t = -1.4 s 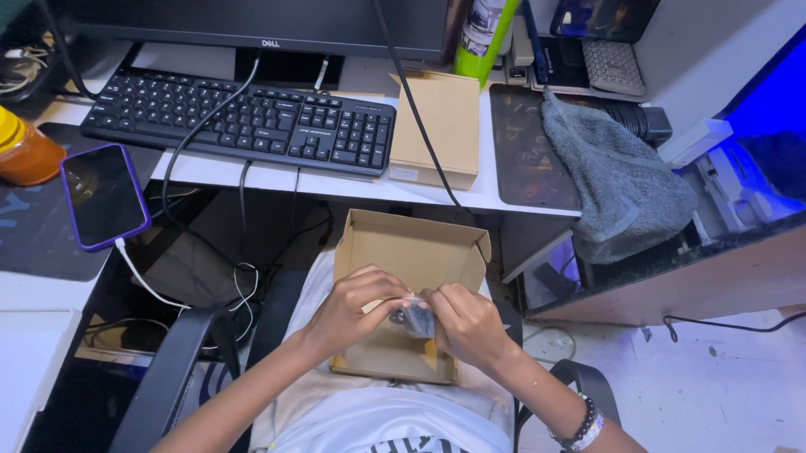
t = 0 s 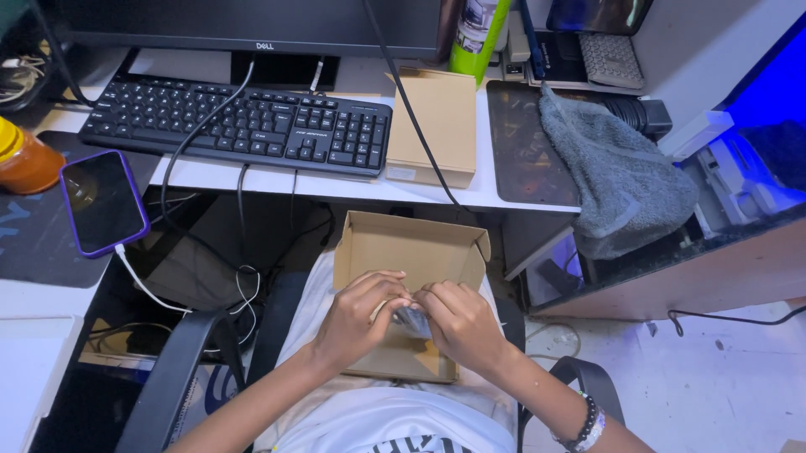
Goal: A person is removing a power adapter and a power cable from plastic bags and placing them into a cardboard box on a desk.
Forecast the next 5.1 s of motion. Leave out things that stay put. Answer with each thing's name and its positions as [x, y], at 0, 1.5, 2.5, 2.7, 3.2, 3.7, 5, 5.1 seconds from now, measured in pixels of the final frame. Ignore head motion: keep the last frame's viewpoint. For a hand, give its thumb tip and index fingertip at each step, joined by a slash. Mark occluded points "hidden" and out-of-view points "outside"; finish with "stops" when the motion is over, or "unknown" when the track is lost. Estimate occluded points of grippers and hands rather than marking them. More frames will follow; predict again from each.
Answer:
left hand: [410, 298]/[409, 299] [409, 302]/[407, 297] [407, 296]/[407, 293] [413, 305]/[410, 300] [411, 302]/[405, 303] [392, 300]/[396, 317] [407, 307]/[399, 308] [407, 307]/[400, 308]
right hand: [420, 302]/[419, 306] [433, 297]/[431, 305] [425, 297]/[428, 298] [425, 300]/[428, 302] [423, 303]/[425, 308] [441, 309]/[429, 318] [421, 306]/[426, 310] [421, 307]/[426, 312]

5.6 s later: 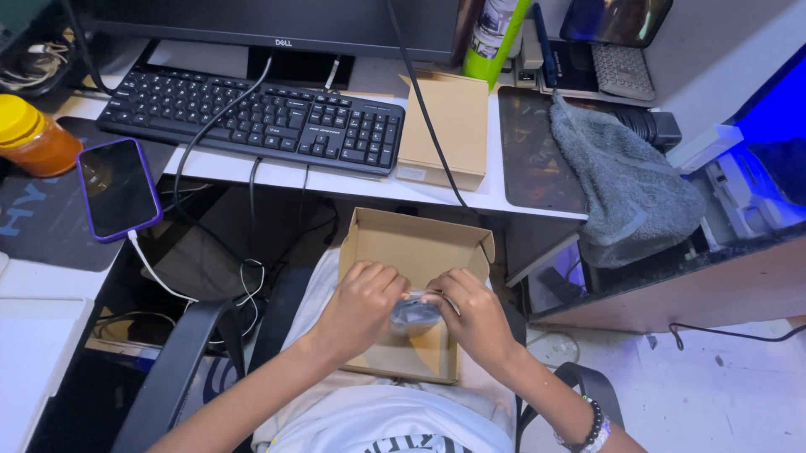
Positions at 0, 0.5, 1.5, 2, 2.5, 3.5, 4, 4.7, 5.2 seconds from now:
left hand: [401, 292]/[400, 290] [408, 302]/[405, 300] [398, 294]/[398, 290] [408, 303]/[407, 299] [402, 308]/[407, 306] [412, 301]/[407, 301] [411, 299]/[405, 298] [411, 306]/[410, 295] [384, 278]/[399, 288]
right hand: [426, 296]/[431, 293] [424, 299]/[431, 302] [426, 293]/[430, 292] [427, 299]/[430, 303] [426, 301]/[428, 306] [422, 301]/[427, 303] [423, 297]/[432, 298] [419, 302]/[429, 306] [406, 342]/[406, 294]

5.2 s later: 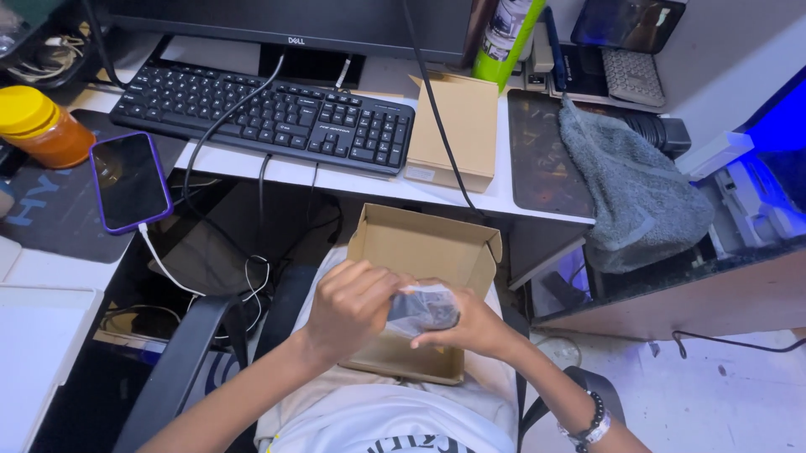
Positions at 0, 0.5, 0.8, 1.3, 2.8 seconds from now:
clear plastic bag with black power adapter: [423, 310] [442, 262] [437, 266] [427, 270] [403, 282]
left hand: [393, 278]/[408, 288] [409, 268]/[395, 237] [405, 271]/[396, 255] [397, 254]/[396, 256] [364, 236]/[373, 257]
right hand: [413, 342]/[413, 295] [425, 297]/[439, 268] [434, 288]/[442, 273] [440, 265]/[440, 266] [432, 239]/[413, 251]

